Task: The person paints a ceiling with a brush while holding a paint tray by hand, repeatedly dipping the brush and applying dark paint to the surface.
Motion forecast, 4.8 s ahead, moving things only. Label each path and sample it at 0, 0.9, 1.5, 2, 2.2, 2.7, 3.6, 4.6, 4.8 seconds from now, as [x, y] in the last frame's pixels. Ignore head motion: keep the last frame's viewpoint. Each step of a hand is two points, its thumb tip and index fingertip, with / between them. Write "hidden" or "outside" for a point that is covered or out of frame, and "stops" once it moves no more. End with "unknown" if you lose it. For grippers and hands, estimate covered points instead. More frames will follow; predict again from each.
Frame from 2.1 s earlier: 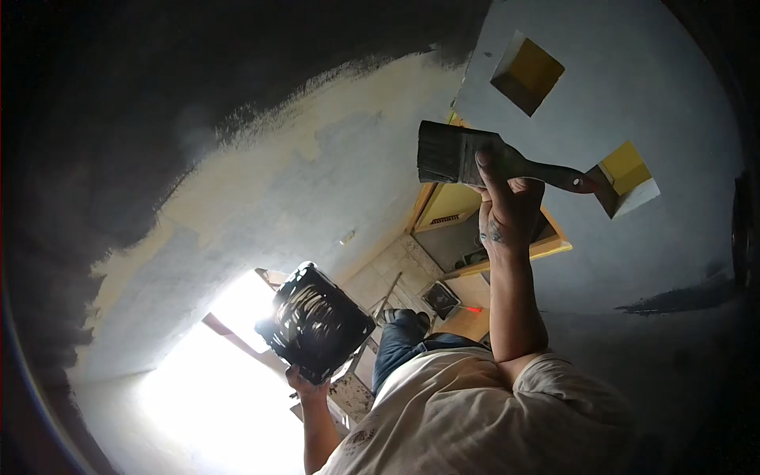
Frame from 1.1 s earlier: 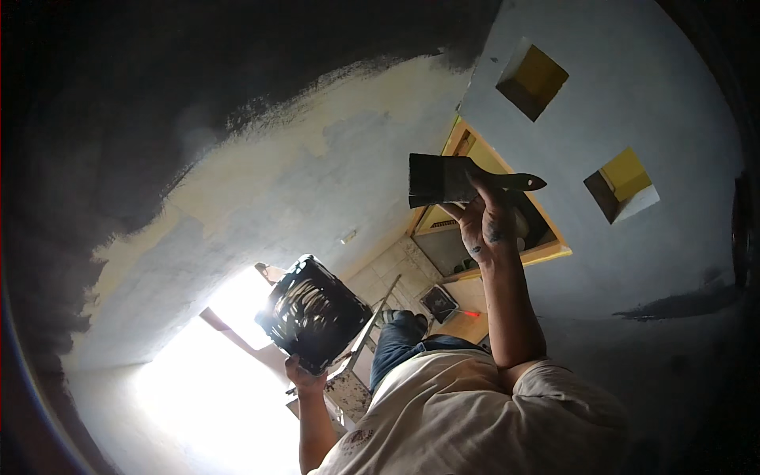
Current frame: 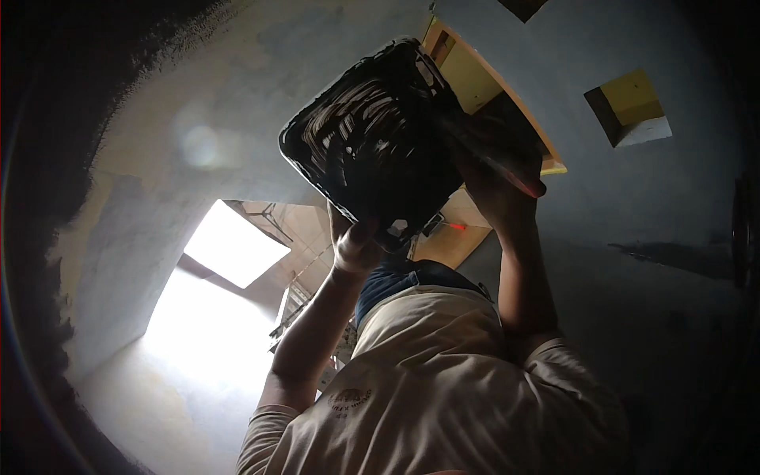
wide paint brush with red-tipped handle: [475, 142] [441, 177] [459, 139] [433, 123] [425, 147] [492, 103] [450, 118] [320, 152] [320, 144]
square paint tray coated in dark paint: [374, 145] [393, 134] [417, 155] [407, 148] [397, 152] [405, 153] [369, 142] [337, 143] [321, 152]
left hand: [373, 225]/[369, 177] [362, 188]/[385, 161] [364, 195]/[403, 171] [357, 206]/[393, 169] [354, 209]/[384, 174] [357, 212]/[380, 167] [341, 196]/[347, 151] [331, 202]/[327, 171] [321, 203]/[310, 170]
right hand: [454, 141]/[450, 122] [415, 187]/[411, 169] [420, 159]/[438, 139] [398, 147]/[428, 109] [399, 161]/[428, 112] [445, 117]/[458, 105] [426, 134]/[432, 109] [318, 160]/[304, 156] [317, 149]/[305, 144]

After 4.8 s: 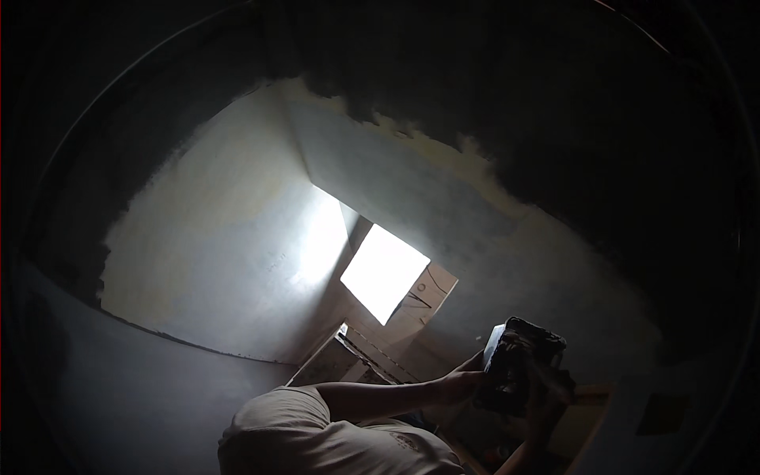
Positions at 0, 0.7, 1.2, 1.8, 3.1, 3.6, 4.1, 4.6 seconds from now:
wide paint brush with red-tipped handle: [540, 373] [534, 361] [538, 367] [599, 417] [567, 443] [592, 435] [609, 317] [603, 304]
square paint tray coated in dark paint: [522, 366] [518, 366] [519, 359] [550, 377] [555, 367] [533, 360] [466, 335] [433, 323]
left hand: [490, 378]/[505, 359] [495, 368]/[507, 351] [484, 366]/[498, 357] [517, 376]/[536, 362] [526, 384]/[538, 354] [501, 371]/[513, 352] [428, 340]/[448, 333] [397, 329]/[417, 322]
right hand: [536, 372]/[539, 364] [521, 352]/[530, 343] [532, 364]/[536, 352] [603, 409]/[603, 404] [571, 444]/[576, 443] [592, 447]/[594, 441] [596, 317]/[610, 308] [585, 290]/[602, 283]

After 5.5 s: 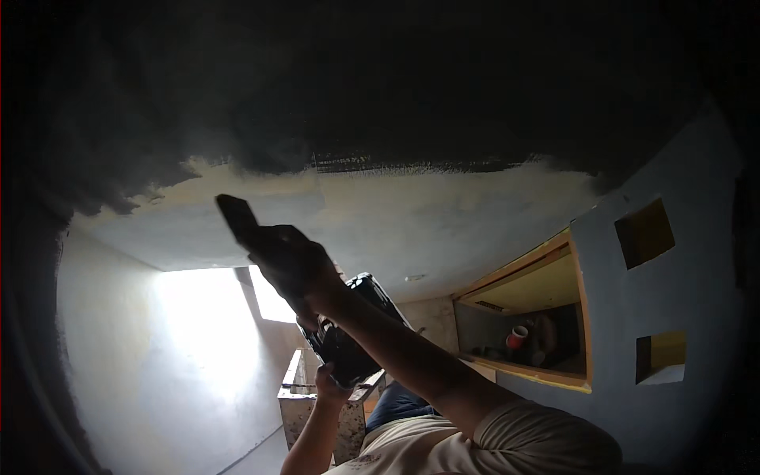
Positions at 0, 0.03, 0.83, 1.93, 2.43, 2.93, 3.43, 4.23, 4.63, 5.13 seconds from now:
wide paint brush with red-tipped handle: [259, 247] [252, 245] [465, 208] [614, 191] [612, 209] [616, 205] [604, 215] [433, 222] [430, 215] [445, 203]
square paint tray coated in dark paint: [354, 335] [353, 336] [352, 332] [346, 341] [356, 339] [368, 339] [364, 338] [347, 323] [338, 336] [323, 346]
left hand: [327, 362]/[343, 341] [326, 363]/[343, 342] [319, 363]/[336, 339] [312, 364]/[330, 339] [318, 361]/[337, 335] [325, 366]/[345, 338] [319, 366]/[339, 345] [317, 358]/[328, 336] [308, 368]/[325, 351] [299, 383]/[312, 362]
right hand: [286, 249]/[274, 228] [279, 247]/[268, 224] [468, 203]/[473, 197] [606, 189]/[612, 185] [601, 202]/[603, 197] [601, 198]/[605, 193] [580, 210]/[583, 206] [447, 226]/[450, 212] [414, 213]/[418, 200] [432, 203]/[436, 187]

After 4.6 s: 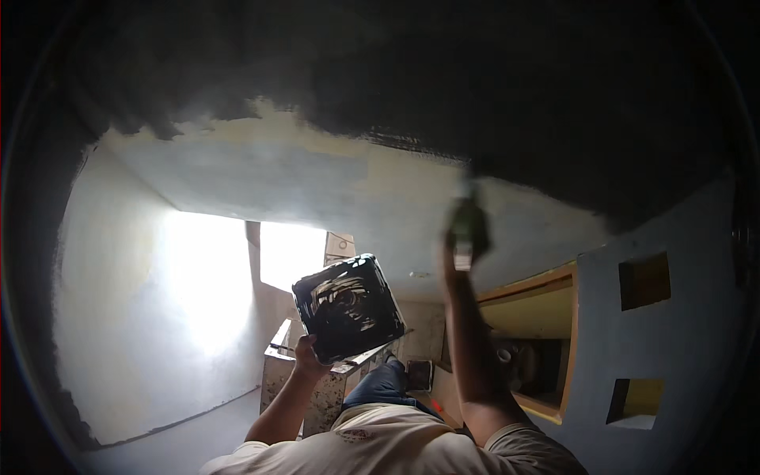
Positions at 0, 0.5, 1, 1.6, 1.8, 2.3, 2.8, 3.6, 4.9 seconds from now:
wide paint brush with red-tipped handle: [465, 214] [481, 206] [476, 208] [420, 207] [471, 224] [577, 239] [498, 209] [528, 230] [584, 243]
square paint tray coated in dark paint: [348, 309] [332, 315] [335, 307] [330, 308] [330, 307] [325, 312] [346, 300] [350, 304] [365, 304]
left hand: [311, 334]/[331, 321] [300, 345]/[317, 328] [298, 338]/[316, 317] [291, 335]/[310, 317] [294, 333]/[313, 312] [290, 335]/[309, 313] [302, 321]/[326, 305] [312, 323]/[335, 307] [324, 318]/[346, 303]
right hand: [452, 209]/[458, 198] [469, 204]/[476, 191] [473, 207]/[480, 196] [435, 210]/[443, 194] [429, 205]/[439, 178] [561, 235]/[567, 228] [491, 215]/[494, 202] [516, 223]/[528, 207] [586, 244]/[589, 239]

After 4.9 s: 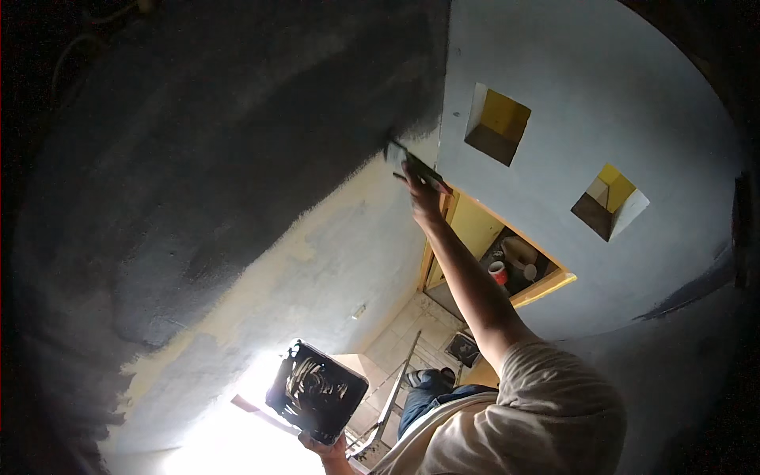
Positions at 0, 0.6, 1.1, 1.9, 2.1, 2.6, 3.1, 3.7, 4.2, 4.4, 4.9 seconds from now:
wide paint brush with red-tipped handle: [413, 164] [463, 124] [465, 98] [455, 123] [462, 98] [460, 107] [455, 140] [440, 144] [359, 228] [448, 144] [309, 275]
square paint tray coated in dark paint: [317, 392] hidden hidden hidden hidden hidden [327, 396] [338, 398] [336, 394] [330, 401] [340, 387]
right hand: [415, 164]/[414, 156] [451, 127]/[450, 121] [451, 107]/[454, 102] [454, 111]/[449, 118] [453, 106]/[454, 105] [452, 97]/[453, 96] [448, 143]/[447, 139] [430, 148]/[435, 148] [360, 229]/[362, 219] [437, 147]/[437, 141] [320, 283]/[310, 275]

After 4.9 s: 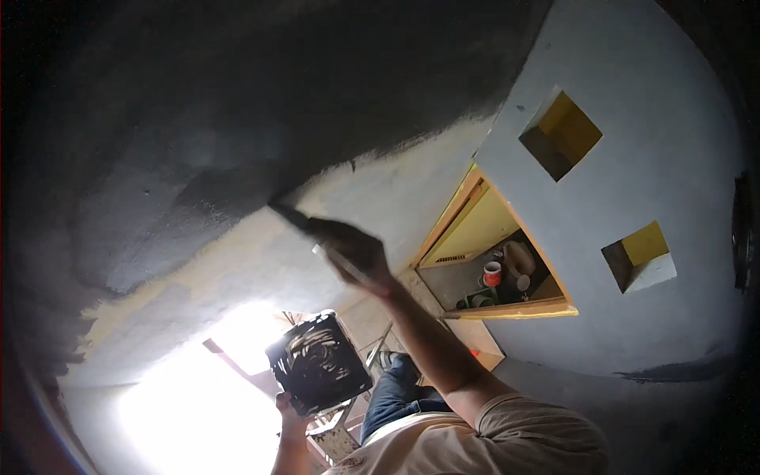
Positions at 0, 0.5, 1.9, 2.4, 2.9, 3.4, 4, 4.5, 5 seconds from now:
wide paint brush with red-tipped handle: [321, 237] [348, 224] [433, 158] [162, 339] [211, 270] [188, 290] [290, 258] [422, 192] [416, 214]
square paint tray coated in dark paint: [318, 362] [308, 368] [287, 372] [296, 381] [283, 376] [292, 371] [283, 374] [289, 375] [292, 373]
left hand: [286, 398]/[300, 378] [282, 397]/[295, 375] [274, 408]/[282, 384] [279, 409]/[285, 388] [274, 414]/[280, 389] [279, 409]/[286, 388] [274, 412]/[277, 389] [285, 406]/[279, 387] [281, 406]/[285, 384]
right hand: [331, 250]/[322, 239] [338, 230]/[341, 212] [406, 183]/[410, 162] [175, 341]/[167, 331] [241, 297]/[224, 277] [197, 307]/[184, 288] [283, 269]/[277, 249] [417, 206]/[415, 195] [414, 231]/[419, 224]

